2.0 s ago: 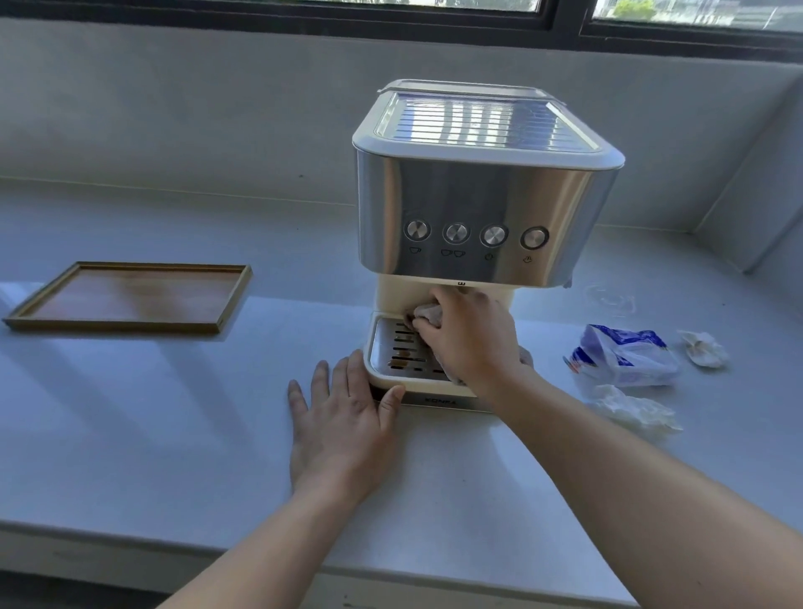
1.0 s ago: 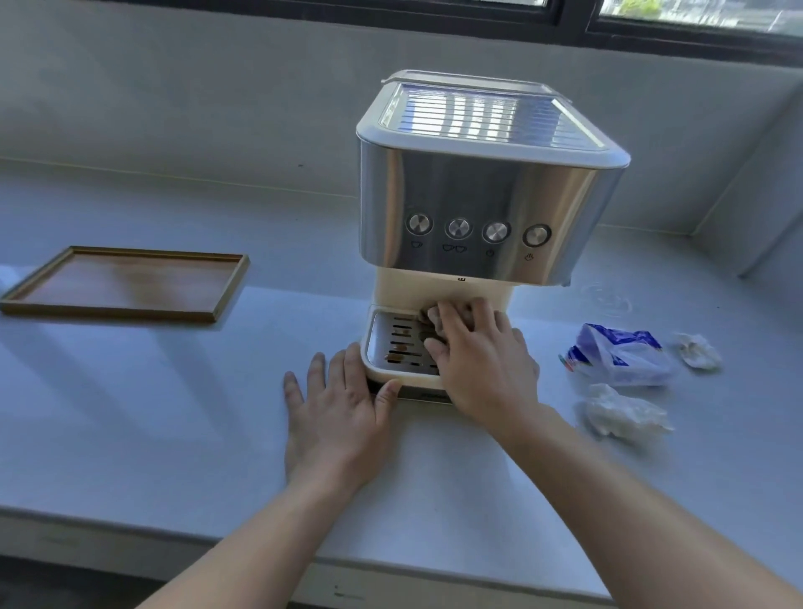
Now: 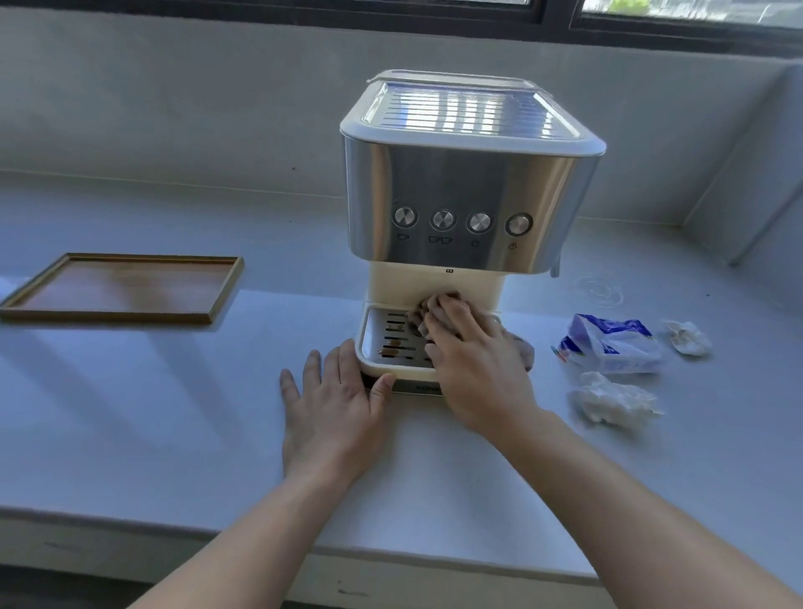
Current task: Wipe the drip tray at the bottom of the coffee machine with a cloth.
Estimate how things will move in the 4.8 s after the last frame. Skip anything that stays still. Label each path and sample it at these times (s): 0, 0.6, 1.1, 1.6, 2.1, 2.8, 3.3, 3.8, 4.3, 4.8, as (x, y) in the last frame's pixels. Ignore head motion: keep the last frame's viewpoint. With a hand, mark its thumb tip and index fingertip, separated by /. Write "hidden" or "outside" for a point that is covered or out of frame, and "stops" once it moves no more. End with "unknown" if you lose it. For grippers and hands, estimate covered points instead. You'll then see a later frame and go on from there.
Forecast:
gray cloth: (439, 316) (438, 310) (389, 316) (410, 325) (443, 341) (384, 331) (383, 351) (403, 341) (380, 335) (410, 318)
right hand: (435, 345)/(433, 317) (447, 336)/(441, 301) (400, 322)/(386, 310) (423, 330)/(411, 330) (453, 345)/(450, 346) (387, 364)/(369, 335) (392, 358)/(380, 339) (419, 349)/(410, 324) (406, 354)/(382, 323) (424, 327)/(415, 322)

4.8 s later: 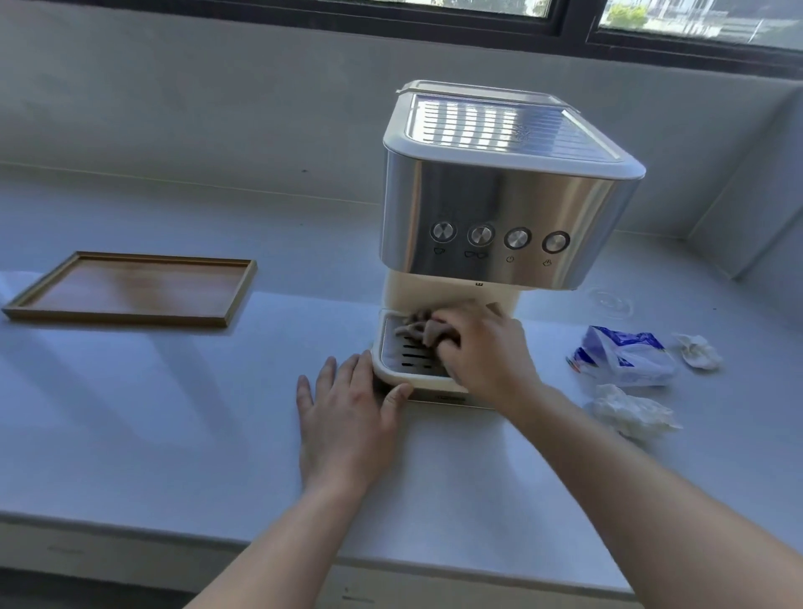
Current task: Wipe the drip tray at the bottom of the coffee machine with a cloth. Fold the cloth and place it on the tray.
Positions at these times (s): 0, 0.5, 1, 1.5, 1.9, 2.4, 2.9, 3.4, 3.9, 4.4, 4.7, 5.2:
gray cloth: (429, 328) (489, 343) (401, 360) (342, 329) (368, 375) (388, 444) (374, 444) (248, 408) (244, 413) (237, 412) (237, 404) (237, 404)
left hand: (401, 381)/(367, 348) (403, 382)/(367, 349) (380, 391)/(367, 347) (283, 403)/(288, 381) (275, 411)/(281, 403) (303, 458)/(318, 419) (331, 502)/(344, 407) (213, 436)/(223, 395) (195, 442)/(202, 380) (198, 437)/(196, 370) (186, 432)/(181, 346) (342, 453)/(354, 340)
right hand: (443, 337)/(433, 332) (512, 366)/(497, 334) (421, 382)/(415, 342) (337, 324)/(342, 324) (333, 394)/(334, 386) (386, 473)/(370, 428) (364, 477)/(350, 418) (245, 425)/(210, 381) (219, 434)/(242, 366) (209, 433)/(241, 358) (213, 420)/(246, 353) (469, 465)/(501, 394)

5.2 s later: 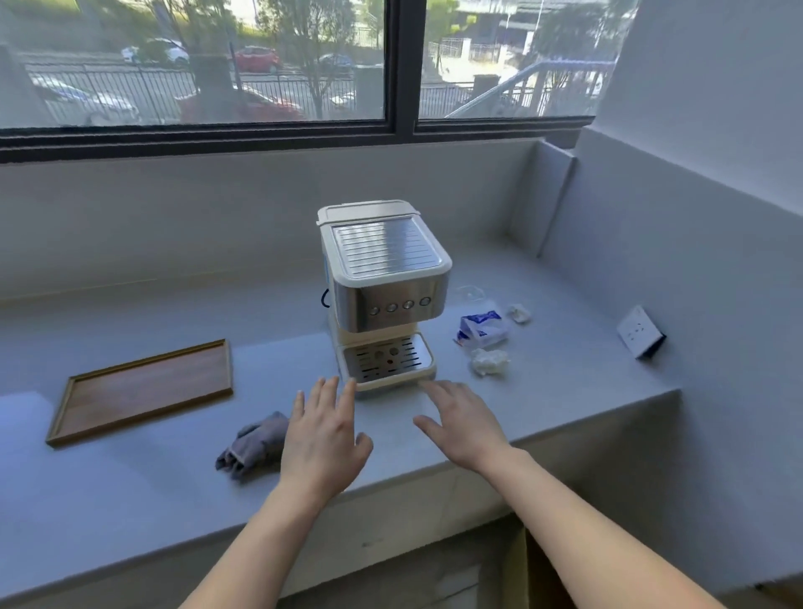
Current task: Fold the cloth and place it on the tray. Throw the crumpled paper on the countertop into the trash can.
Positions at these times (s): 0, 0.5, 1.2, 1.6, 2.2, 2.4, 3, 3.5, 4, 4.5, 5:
large crumpled white tissue: (489, 363) (489, 363) (503, 357) (497, 360) (498, 355) (514, 357) (610, 428) (622, 530) (610, 553) hidden hidden
small crumpled white tissue: (518, 314) (518, 314) (521, 314) (516, 322) (537, 336) (553, 343) (637, 426) (653, 547) (636, 580) (627, 569) hidden
left hand: (362, 428)/(348, 376) (482, 387)/(472, 352) (498, 359)/(493, 351) (486, 362)/(483, 365) (488, 358)/(487, 363) (504, 359)/(502, 361) (598, 431)/(596, 431) (614, 526)/(614, 527) (603, 549)/(600, 541) (596, 551)/(596, 531) (607, 538)/(605, 512)
right hand: (417, 412)/(422, 377) (517, 365)/(514, 345) (529, 313)/(532, 302) (532, 323)/(524, 317) (545, 340)/(546, 336) (558, 345)/(562, 343) (641, 432)/(649, 428) (659, 549)/(662, 541) (642, 583)/(644, 573) (650, 569)/(643, 574) (637, 555)/(638, 542)

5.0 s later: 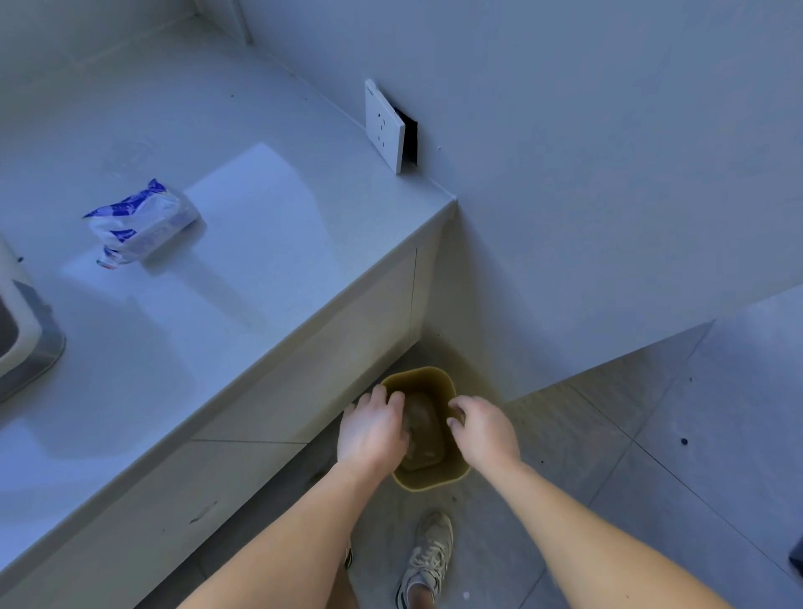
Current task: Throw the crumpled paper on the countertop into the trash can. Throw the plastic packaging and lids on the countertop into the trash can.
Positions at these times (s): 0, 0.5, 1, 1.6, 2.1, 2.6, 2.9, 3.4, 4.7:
blue and white plastic packaging: (142, 224) (142, 224) (142, 224) (142, 224) (167, 214) (161, 241) (164, 234) (193, 231) (404, 437)
clear round plastic lid: (129, 158) (129, 158) (129, 158) (129, 158) (129, 158) (136, 172) (162, 162) (220, 164) (451, 405)
left hand: (406, 423)/(403, 392) (378, 373)/(383, 346) (231, 314)/(237, 280) (109, 248)/(107, 219) (145, 219)/(121, 181) (118, 248)/(112, 229) (114, 226)/(107, 208) (123, 233)/(119, 212) (411, 454)/(398, 430)
right hand: (447, 416)/(450, 398) (430, 364)/(432, 338) (321, 266)/(314, 242) (176, 162)/(176, 159) (124, 156)/(125, 132) (129, 184)/(126, 143) (151, 169)/(150, 120) (196, 175)/(206, 111) (455, 428)/(453, 374)

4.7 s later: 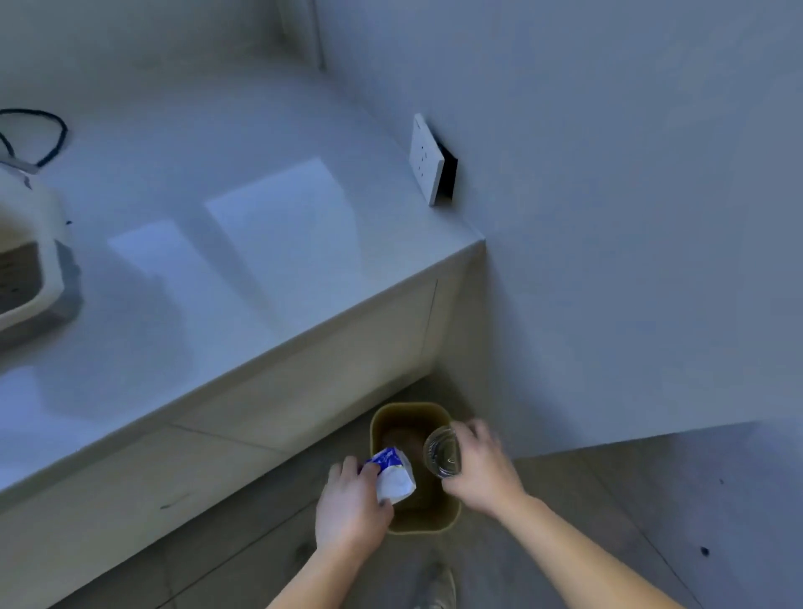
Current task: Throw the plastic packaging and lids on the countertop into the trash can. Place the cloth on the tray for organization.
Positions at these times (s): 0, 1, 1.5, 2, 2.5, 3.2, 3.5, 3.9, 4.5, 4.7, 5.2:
blue and white plastic packaging: (391, 475) (413, 480) (413, 480) (413, 480) (413, 480) hidden hidden hidden hidden hidden hidden
clear round plastic lid: (444, 452) (424, 453) (416, 453) (416, 453) hidden hidden hidden hidden hidden hidden hidden
left hand: (389, 495)/(382, 465) (401, 486)/(388, 456) (400, 480)/(388, 440) (338, 491)/(322, 440) (101, 564)/(66, 485) outside outside outside outside outside outside
right hand: (441, 478)/(451, 419) (428, 467)/(442, 434) (424, 461)/(432, 422) (391, 452)/(401, 389) (173, 479)/(177, 374) outside outside outside outside outside outside

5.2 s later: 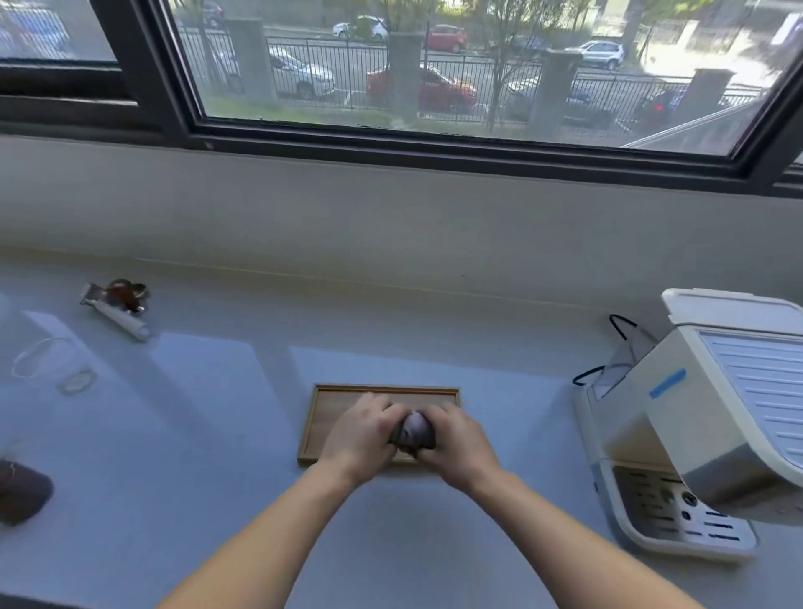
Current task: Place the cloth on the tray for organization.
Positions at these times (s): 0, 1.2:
gray cloth: (414, 431) (386, 413)
left hand: (386, 441)/(406, 415) (367, 429)/(371, 399)
right hand: (416, 447)/(417, 419) (391, 432)/(392, 397)

